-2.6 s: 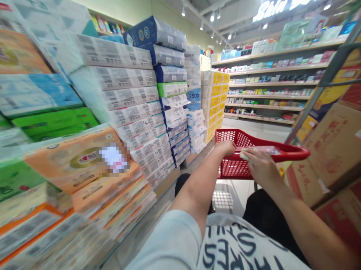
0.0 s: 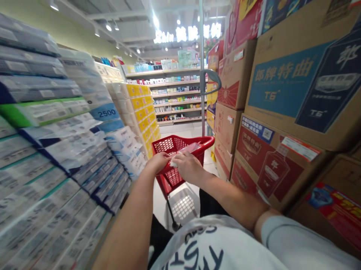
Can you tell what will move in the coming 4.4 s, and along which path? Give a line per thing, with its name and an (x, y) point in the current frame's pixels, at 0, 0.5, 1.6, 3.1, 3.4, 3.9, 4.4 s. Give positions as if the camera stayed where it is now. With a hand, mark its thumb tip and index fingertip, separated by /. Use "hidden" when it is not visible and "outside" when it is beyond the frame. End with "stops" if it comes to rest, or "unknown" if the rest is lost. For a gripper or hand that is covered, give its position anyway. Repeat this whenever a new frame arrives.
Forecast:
white wipe: (173, 162) (175, 161) (173, 163) (176, 157) (179, 154) (178, 156) (180, 154)
right hand: (177, 165)/(173, 164) (179, 164)/(174, 162) (177, 165)/(174, 165) (178, 161)/(176, 161) (181, 158)/(179, 158) (182, 157)/(181, 157) (184, 157)/(180, 156)

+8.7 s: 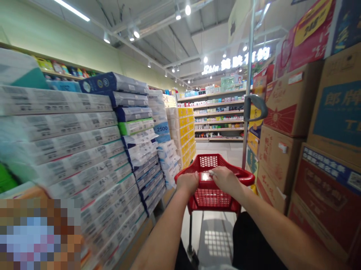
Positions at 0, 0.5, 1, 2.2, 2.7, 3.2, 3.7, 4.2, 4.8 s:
red shopping cart: (212, 184) (207, 184) (203, 184) stops
white wipe: (211, 173) (210, 173) (202, 175) (207, 185) (216, 194) (207, 184) (197, 174) (194, 170) hidden
left hand: (197, 172)/(194, 180) (190, 172)/(188, 180) (189, 172)/(188, 180) (189, 173)/(186, 180) (189, 172)/(186, 180) (190, 173)/(186, 180) (189, 173)/(186, 180) (189, 173)/(186, 179) (195, 169)/(194, 173)
right hand: (213, 175)/(212, 177) (211, 176)/(206, 176) (205, 178)/(200, 178) (213, 188)/(203, 180) (216, 194)/(209, 187) (215, 195)/(208, 190) (198, 173)/(199, 173) (197, 174)/(198, 174) (198, 169)/(200, 171)

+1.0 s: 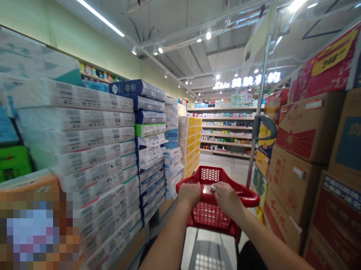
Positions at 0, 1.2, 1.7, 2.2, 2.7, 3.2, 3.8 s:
white wipe: (213, 188) (220, 200) (227, 213) (217, 199) (208, 186) (204, 181) hidden
left hand: (200, 183)/(197, 191) (199, 184)/(195, 191) (200, 184)/(195, 191) (200, 184)/(195, 191) (200, 184)/(195, 191) (200, 184)/(195, 191) (206, 181)/(203, 185)
right hand: (216, 192)/(210, 191) (225, 205)/(216, 193) (227, 213)/(219, 203) (224, 213)/(216, 206) (209, 185)/(209, 185) (207, 186)/(207, 186) (209, 182)/(209, 183)

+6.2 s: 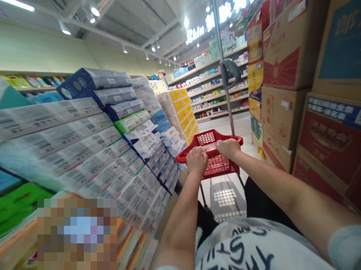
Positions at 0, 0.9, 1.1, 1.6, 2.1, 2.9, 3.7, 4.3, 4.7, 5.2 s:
white wipe: (204, 151) (197, 149) (205, 147) (198, 149) (197, 148) hidden (199, 151) stops
left hand: (203, 152)/(201, 148) (198, 150)/(197, 151) (203, 152)/(201, 147) (199, 151)/(198, 146) (198, 151)/(197, 148) (195, 149)/(196, 152) (198, 151)/(196, 153) stops

